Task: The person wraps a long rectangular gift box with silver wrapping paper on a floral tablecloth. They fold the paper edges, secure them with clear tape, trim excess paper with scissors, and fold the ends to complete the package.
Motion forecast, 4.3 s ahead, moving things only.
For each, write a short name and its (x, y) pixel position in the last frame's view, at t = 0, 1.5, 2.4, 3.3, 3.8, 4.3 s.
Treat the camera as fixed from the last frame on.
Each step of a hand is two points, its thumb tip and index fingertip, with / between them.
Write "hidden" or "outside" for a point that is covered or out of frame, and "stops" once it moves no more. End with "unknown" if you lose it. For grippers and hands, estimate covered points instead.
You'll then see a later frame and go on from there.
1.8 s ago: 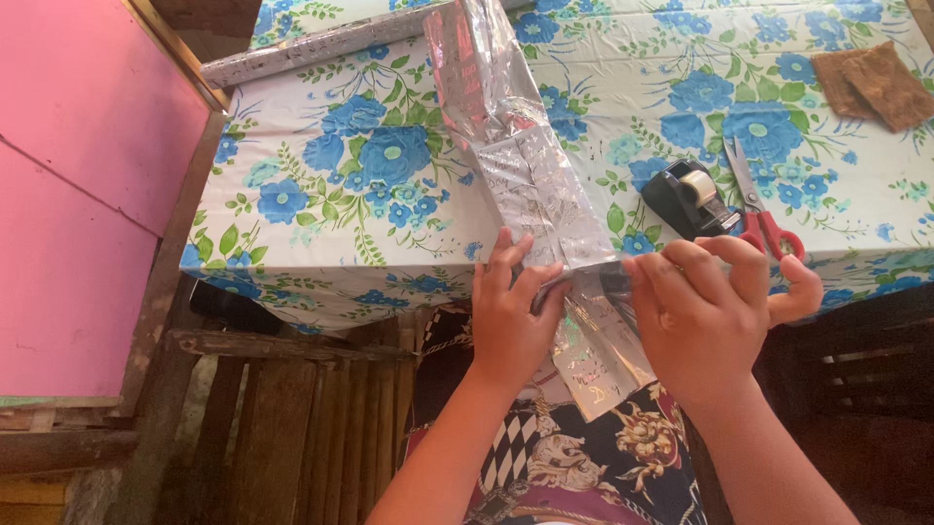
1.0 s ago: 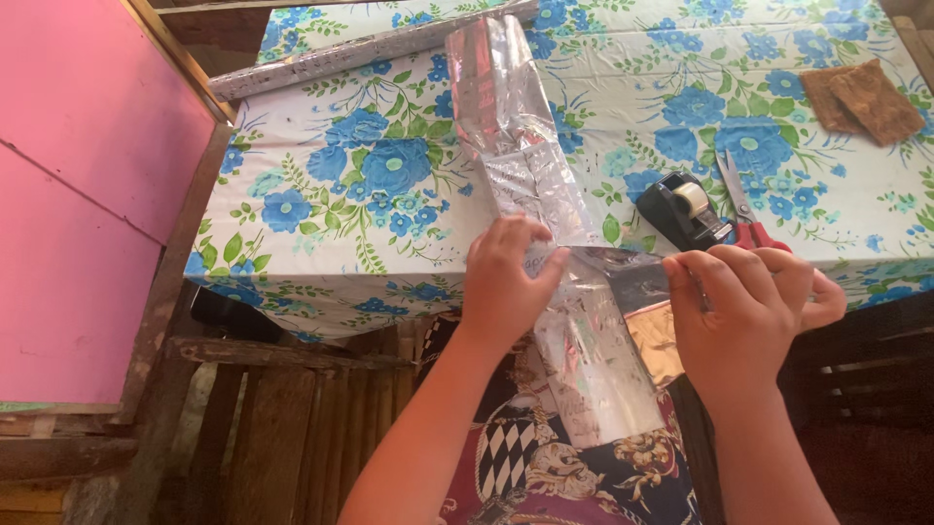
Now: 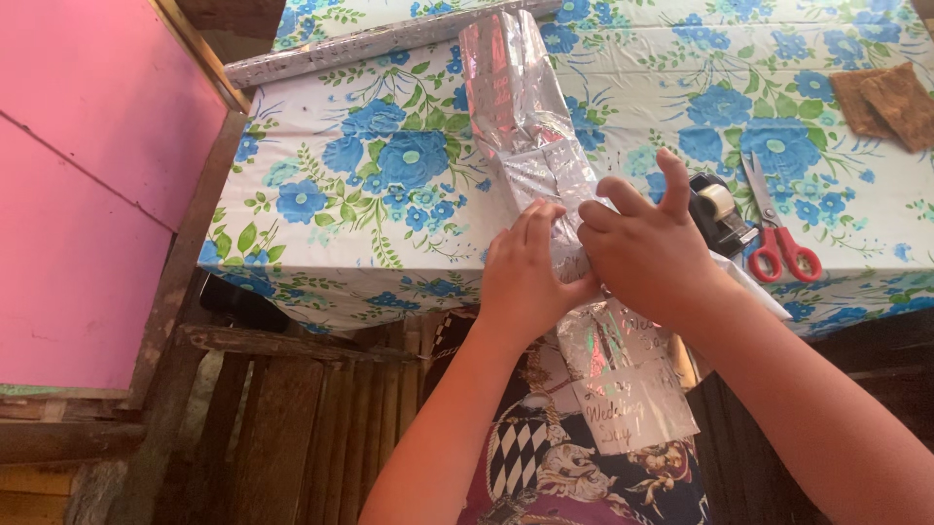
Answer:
long gift box in silver wrapping paper: (558, 204) (565, 213) (564, 224) (560, 227) (566, 216) (555, 209)
left hand: (598, 274)/(557, 208) (606, 281)/(559, 206) (493, 147)/(476, 153) (488, 126)/(486, 118) (486, 111)/(481, 100) (452, 143)/(435, 113)
right hand: (604, 245)/(595, 240) (632, 208)/(643, 210) (663, 349)/(665, 299) (643, 306)/(648, 294) (650, 308)/(640, 298) (665, 338)/(639, 319)

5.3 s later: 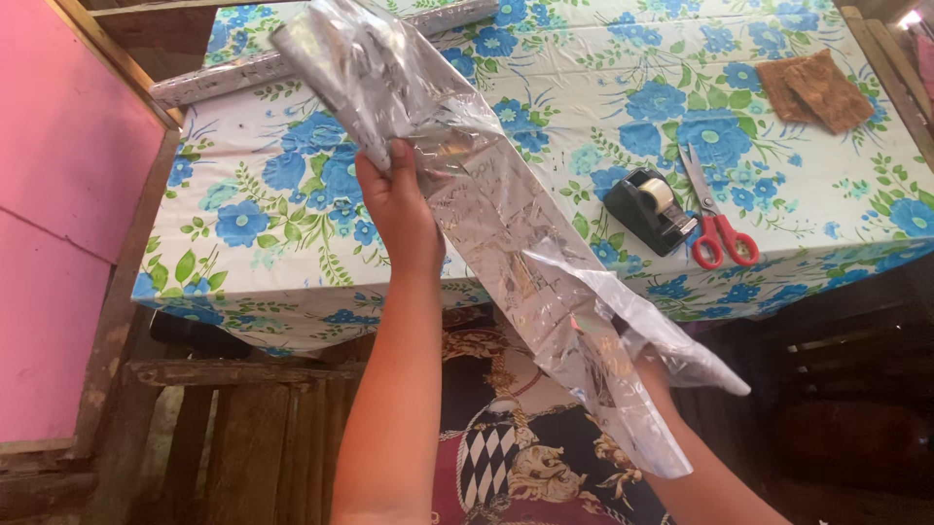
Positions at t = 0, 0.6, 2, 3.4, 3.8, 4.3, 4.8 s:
long gift box in silver wrapping paper: (499, 233) (507, 266) (523, 265) (490, 259) (461, 219) (483, 193) (469, 189)
left hand: (394, 147)/(392, 131) (382, 151)/(412, 136) (455, 119)/(439, 116) (412, 110)/(401, 116) (371, 63)/(336, 61) (473, 277)/(499, 281) (514, 290)/(526, 293)
right hand: (592, 320)/(572, 308) (606, 328)/(586, 316) (581, 317)/(566, 306) (584, 360)/(569, 344) (582, 327)/(565, 311) (582, 318)/(563, 297) (560, 332)/(571, 307)

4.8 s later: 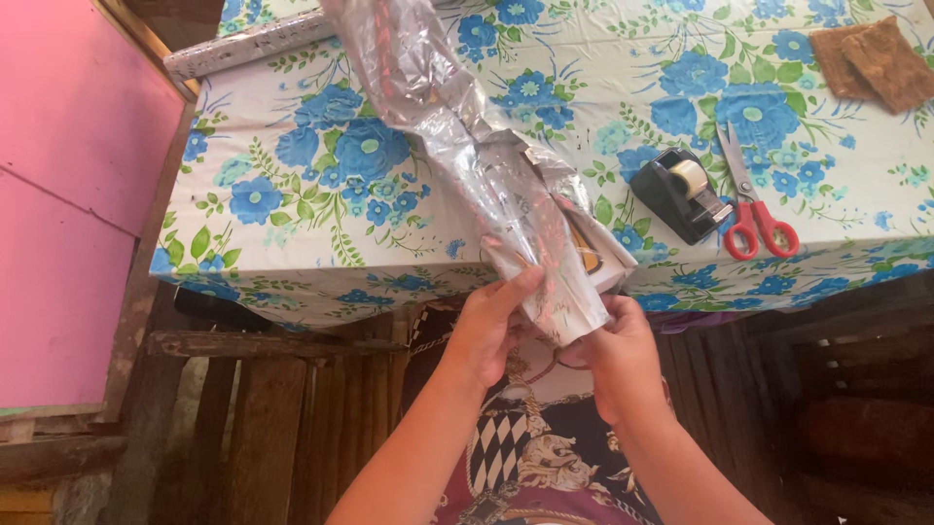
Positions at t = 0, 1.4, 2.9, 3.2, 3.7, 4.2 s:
long gift box in silver wrapping paper: (485, 168) (503, 177) (494, 167) (495, 168) (473, 166) (509, 164)
left hand: (527, 275)/(541, 279) (514, 287)/(529, 291) (502, 267)/(518, 278) (505, 269)/(521, 278) (500, 265)/(508, 266) (508, 258)/(514, 271)
right hand: (575, 321)/(587, 296) (585, 284)/(585, 273) (626, 271)/(627, 223) (566, 286)/(576, 228) (603, 277)/(610, 261) (602, 309)/(618, 283)

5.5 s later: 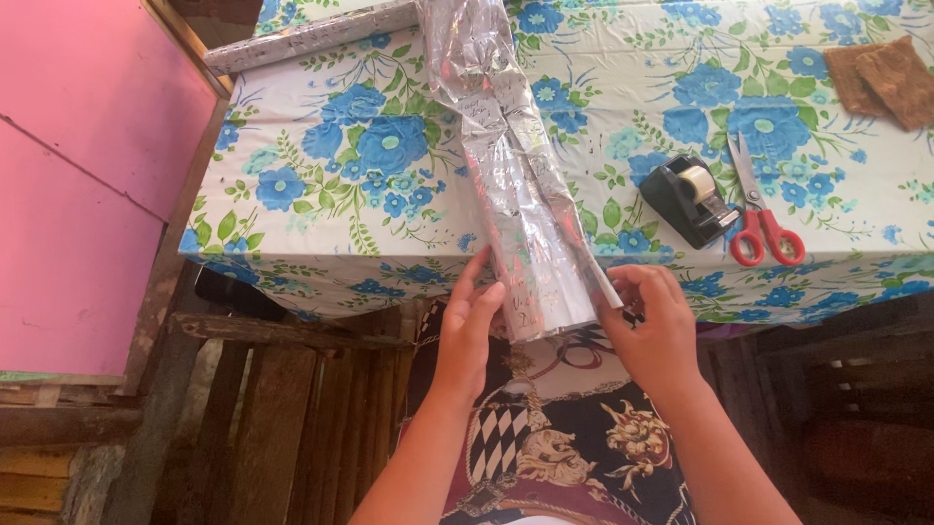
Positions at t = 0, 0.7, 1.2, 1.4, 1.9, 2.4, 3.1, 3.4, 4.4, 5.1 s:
left hand: (496, 290)/(491, 251) (489, 301)/(484, 257) (522, 313)/(490, 250) (526, 295)/(506, 242) (520, 291)/(512, 241) (527, 288)/(509, 241) stops
right hand: (602, 298)/(616, 275) (614, 304)/(621, 296) (618, 308)/(620, 315) (617, 309)/(618, 317) (618, 305)/(619, 272) (585, 290)/(596, 256) (572, 286)/(598, 265) (575, 313)/(585, 254) (580, 308)/(608, 284) (609, 289)/(618, 279)

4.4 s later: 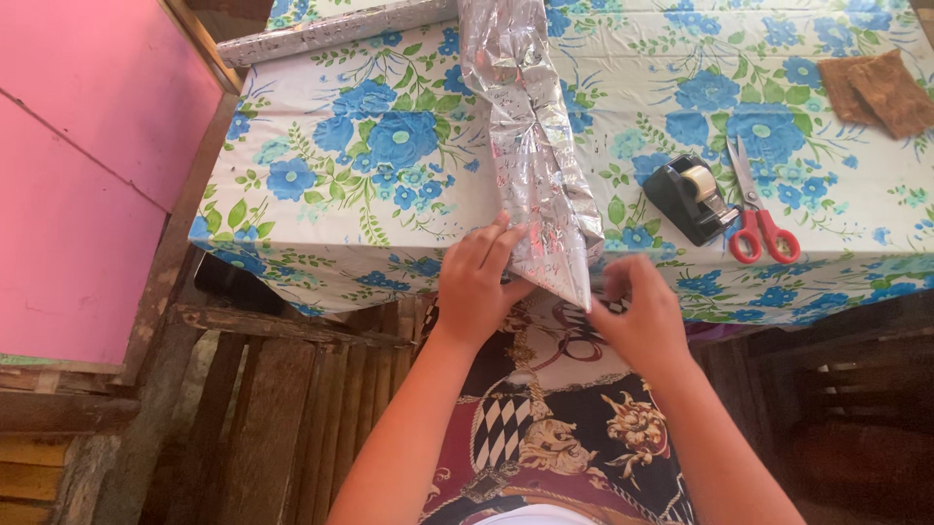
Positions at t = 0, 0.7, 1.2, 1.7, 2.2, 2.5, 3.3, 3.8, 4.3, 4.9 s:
left hand: (533, 277)/(519, 228) (533, 278)/(521, 228) (526, 275)/(519, 227) (533, 279)/(521, 229) (540, 304)/(524, 262) (554, 316)/(532, 288) (558, 316)/(557, 305) (559, 313)/(576, 270) (617, 303)/(591, 282) (612, 294)/(594, 280)
right hand: (584, 299)/(611, 276) (612, 279)/(622, 269) (593, 307)/(586, 290) (591, 310)/(587, 286) (615, 312)/(626, 288) (618, 306)/(637, 279) (628, 279)/(640, 268) (624, 286)/(616, 266) (630, 289)/(634, 280) (634, 288)/(634, 286)

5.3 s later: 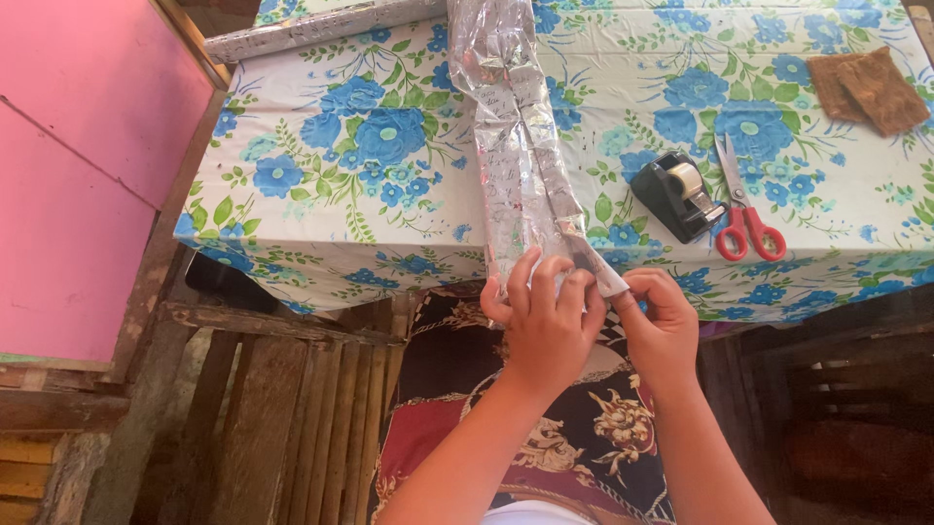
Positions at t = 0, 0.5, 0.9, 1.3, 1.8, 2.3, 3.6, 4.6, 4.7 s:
left hand: (593, 285)/(580, 279) (603, 297)/(578, 274) (595, 296)/(577, 278) (584, 283)/(579, 271) (581, 283)/(572, 272) (579, 286)/(564, 278) (525, 364)/(509, 270) (552, 301)/(576, 244) (552, 302)/(577, 247)
right hand: (615, 290)/(616, 288) (617, 291)/(621, 284) (611, 296)/(619, 284) (608, 296)/(611, 287) (608, 284)/(613, 275) (603, 287)/(610, 271) (592, 284)/(593, 264) (612, 260)/(617, 241) (611, 264)/(611, 243)

